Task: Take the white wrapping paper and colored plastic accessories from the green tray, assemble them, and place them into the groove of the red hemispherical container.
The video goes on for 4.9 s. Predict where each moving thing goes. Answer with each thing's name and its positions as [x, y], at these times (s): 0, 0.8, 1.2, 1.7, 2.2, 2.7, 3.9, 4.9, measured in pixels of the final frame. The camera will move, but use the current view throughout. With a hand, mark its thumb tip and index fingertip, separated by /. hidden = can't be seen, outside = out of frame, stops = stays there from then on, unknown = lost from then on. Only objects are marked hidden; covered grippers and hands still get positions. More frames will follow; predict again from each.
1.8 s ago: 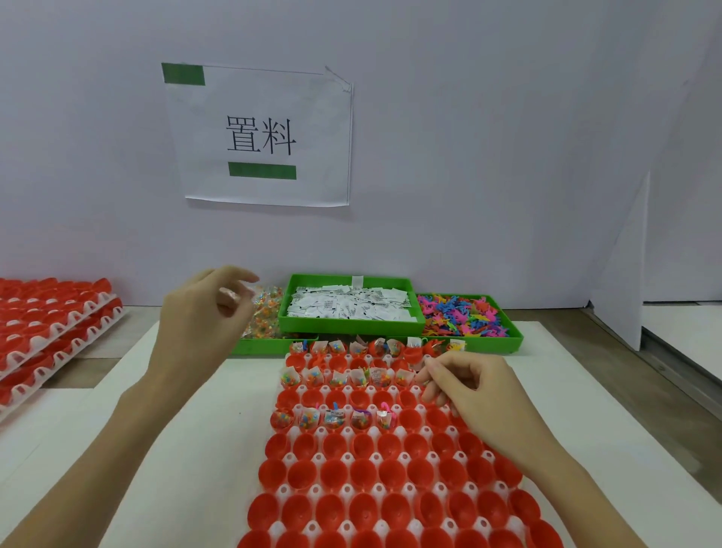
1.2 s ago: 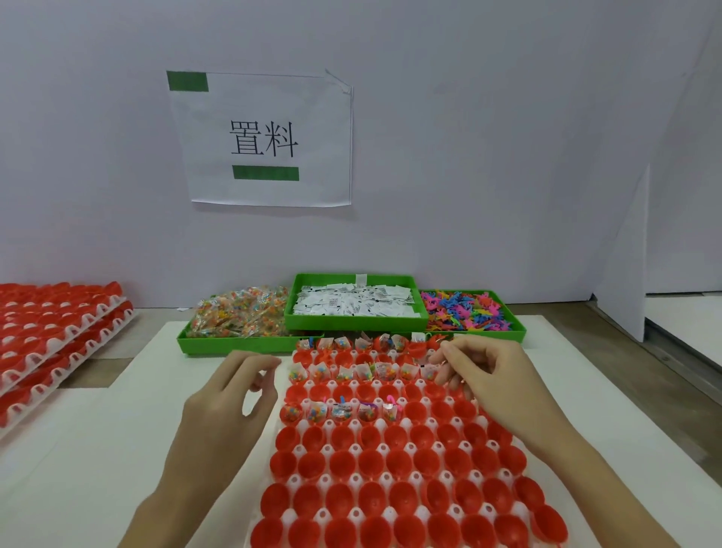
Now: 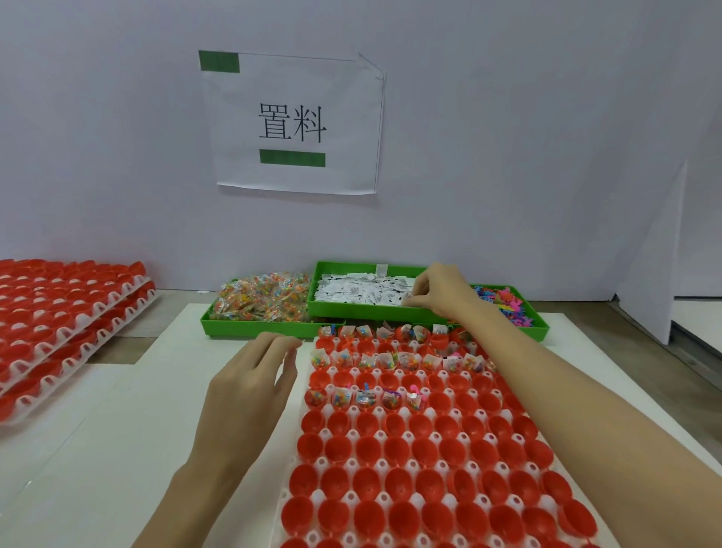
clear packet of colorful pieces: hidden [392, 395] [398, 407] [375, 395] [369, 391] [371, 394] [380, 402] [449, 367]
white paper slip: [407, 299] [398, 385] [390, 399] [366, 391] [360, 389] [360, 392] [372, 399] hidden
green plastic toy: hidden hidden hidden hidden hidden hidden [402, 367] [449, 362]
left hand: [288, 359]/[293, 349] [382, 403]/[382, 371] [389, 414]/[396, 391] [372, 404]/[375, 390] [366, 400]/[369, 386] [369, 402]/[372, 389] [381, 410]/[376, 393] [445, 371]/[443, 362]
right hand: [403, 303]/[416, 304] [408, 387]/[398, 400] [409, 402]/[380, 397] [516, 302]/[500, 304] [504, 314]/[518, 323] [499, 309]/[501, 315] [402, 376]/[400, 367] [453, 369]/[443, 360]

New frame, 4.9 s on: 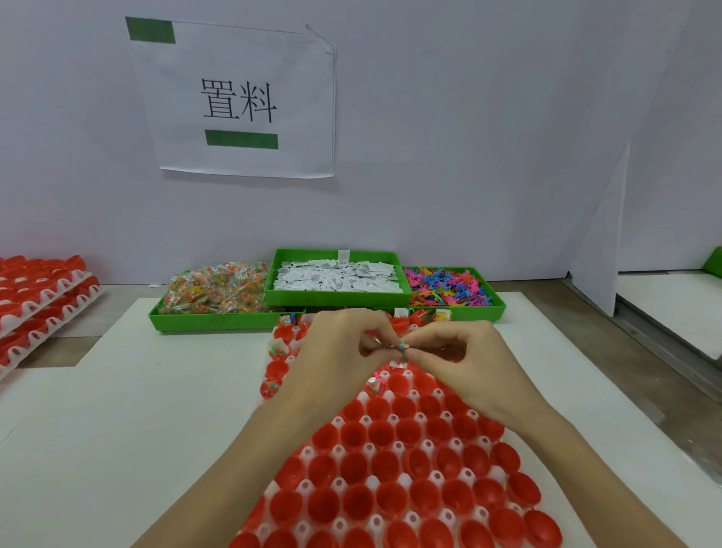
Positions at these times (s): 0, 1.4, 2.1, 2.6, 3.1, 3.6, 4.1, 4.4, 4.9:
clear packet of colorful pieces: [402, 349] [401, 376] [399, 383] stops
green plastic toy: [403, 345] hidden [401, 373] stops
clear packet of colorful pieces: hidden hidden hidden [232, 303] [260, 275] [298, 356] [276, 351] [281, 350] [303, 351]
left hand: [399, 354]/[397, 345] [386, 371]/[404, 377] [209, 328]/[217, 311] [215, 309]/[214, 310] [249, 271]/[243, 283] [289, 359]/[295, 326] [264, 350]/[284, 338] [273, 349]/[279, 338] [302, 355]/[292, 349]
right hand: [407, 351]/[397, 342] [406, 380]/[400, 377] [436, 333]/[421, 337] [437, 333]/[422, 337] [436, 332]/[422, 337] [415, 319]/[399, 318] [368, 288]/[390, 288] [373, 286]/[380, 285] [387, 284]/[384, 285]

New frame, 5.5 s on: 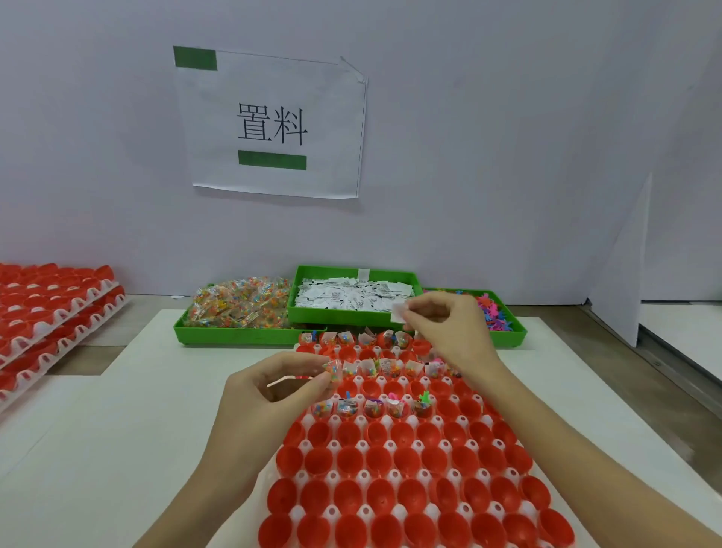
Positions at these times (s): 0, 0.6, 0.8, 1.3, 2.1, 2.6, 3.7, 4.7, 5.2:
clear packet of colorful pieces: [334, 373] [370, 416] [379, 420] [374, 411] [368, 402] [366, 402] [402, 425] [449, 397] [446, 403]
white paper slip: [399, 312] [371, 405] [382, 404] [369, 409] [354, 398] [353, 398] [394, 418] hidden hidden
small reddish plastic toy: hidden hidden hidden hidden hidden [440, 310] [401, 410] hidden hidden
left hand: [329, 378]/[327, 360] [369, 420]/[374, 386] [372, 430]/[383, 386] [371, 418]/[374, 398] [358, 411]/[357, 397] [357, 412]/[357, 396] [398, 433]/[393, 410] [455, 399]/[453, 393] [447, 393]/[456, 394]
right hand: [401, 311]/[400, 308] [380, 416]/[372, 409] [386, 412]/[384, 407] [391, 411]/[379, 409] [456, 315]/[451, 315] [447, 319]/[437, 316] [403, 417]/[399, 412] [454, 397]/[452, 386] [456, 406]/[446, 398]

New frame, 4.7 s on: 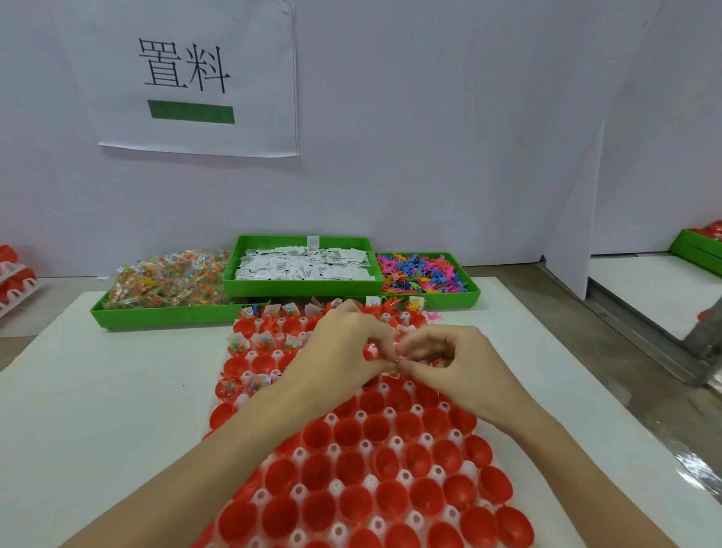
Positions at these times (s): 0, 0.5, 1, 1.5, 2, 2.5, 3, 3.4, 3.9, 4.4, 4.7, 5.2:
clear packet of colorful pieces: hidden hidden hidden hidden hidden hidden [193, 275] [227, 345] [244, 369] [235, 359] [252, 370] [277, 401]
white paper slip: hidden hidden hidden hidden hidden hidden hidden hidden hidden [344, 261] [303, 314] [286, 392]
left hand: [400, 365]/[397, 359] [392, 359]/[402, 360] [389, 351]/[397, 356] [386, 354]/[401, 364] [386, 324]/[384, 328] [171, 298]/[194, 290] [183, 274]/[184, 273] [218, 350]/[198, 355] [236, 379]/[242, 362] [230, 371]/[232, 355] [244, 383]/[241, 359] [269, 411]/[271, 384]
right hand: [399, 363]/[397, 353] [402, 373]/[391, 365] [406, 375]/[397, 364] [407, 360]/[393, 362] [418, 341]/[408, 348] [412, 339]/[400, 342] [411, 340]/[401, 343] [411, 333]/[399, 335] [340, 261]/[338, 254] [348, 259]/[351, 269] [310, 313]/[306, 311] [306, 381]/[291, 379]

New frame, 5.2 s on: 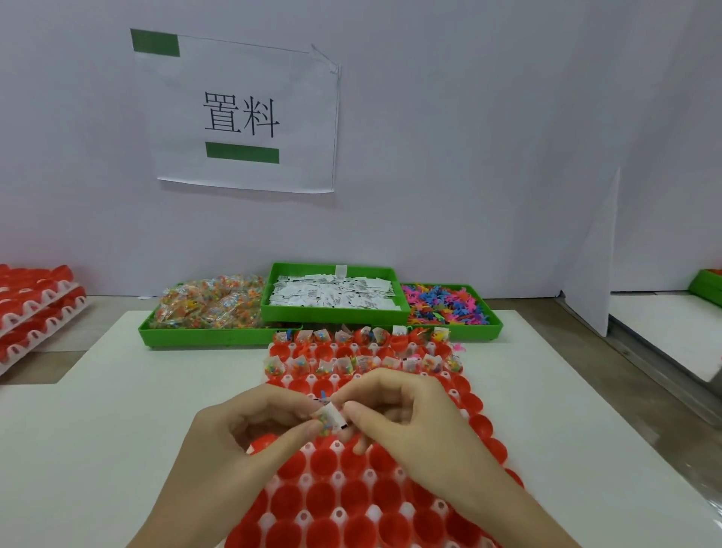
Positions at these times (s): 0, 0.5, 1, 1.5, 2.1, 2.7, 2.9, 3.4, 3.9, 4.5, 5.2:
clear packet of colorful pieces: [325, 424] [312, 409] [312, 410] [318, 410] [308, 406] [356, 424] [426, 403] [461, 369] [451, 397] [450, 399] [448, 402]
white paper slip: [333, 416] [307, 405] [307, 406] [312, 406] [304, 400] [356, 418] hidden hidden hidden hidden hidden
yellow plastic toy: hidden hidden hidden hidden [433, 294] [421, 380] [425, 390] [461, 362] hidden hidden [446, 398]
left hand: [318, 433]/[321, 407] [308, 424]/[303, 405] [310, 423]/[304, 406] [310, 426]/[307, 408] [306, 422]/[301, 403] [352, 434]/[352, 417] [423, 405]/[422, 397] [464, 375]/[457, 351] [453, 398]/[451, 390] [442, 384]/[450, 390] [289, 292]/[298, 282]
right hand: [351, 406]/[337, 404] [448, 298]/[441, 296] [419, 306]/[420, 302] [429, 294]/[429, 290] [440, 287]/[431, 292] [428, 381]/[423, 375] [429, 395]/[422, 386] [471, 378]/[466, 367] [451, 405]/[453, 397] [448, 401]/[453, 398] [470, 350]/[459, 367]

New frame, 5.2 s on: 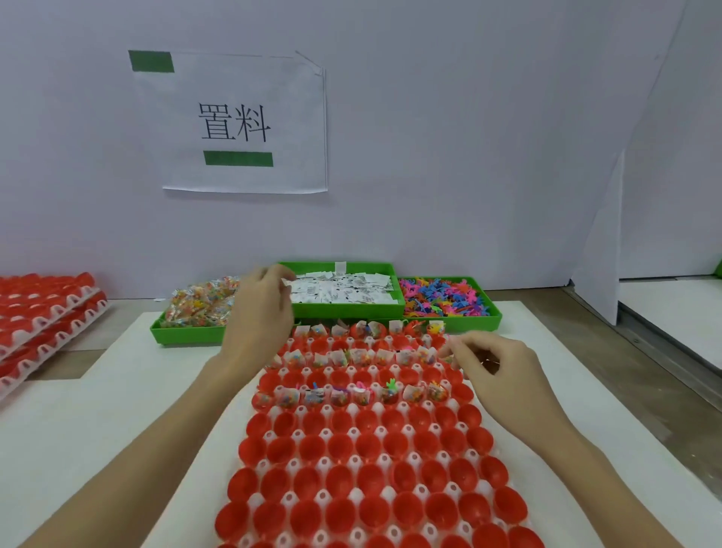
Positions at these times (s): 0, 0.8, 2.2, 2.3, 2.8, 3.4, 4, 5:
clear packet of colorful pieces: hidden [244, 311] [225, 288] [236, 308] [281, 360] [276, 364] [279, 372] [284, 373]
white paper slip: hidden hidden hidden hidden hidden hidden [375, 293] [387, 278]
left hand: [281, 289]/[291, 279] [243, 307]/[249, 306] [221, 294]/[218, 292] [226, 310]/[224, 307] [271, 378]/[268, 366] [268, 379]/[267, 366] [272, 383]/[271, 378] [283, 382]/[282, 360]
right hand: [452, 339]/[441, 357] [438, 352]/[429, 366] [439, 353]/[432, 372] [438, 354]/[429, 370] [386, 295]/[379, 293] [383, 295]/[385, 292] [374, 292]/[380, 291] [389, 277]/[391, 278]

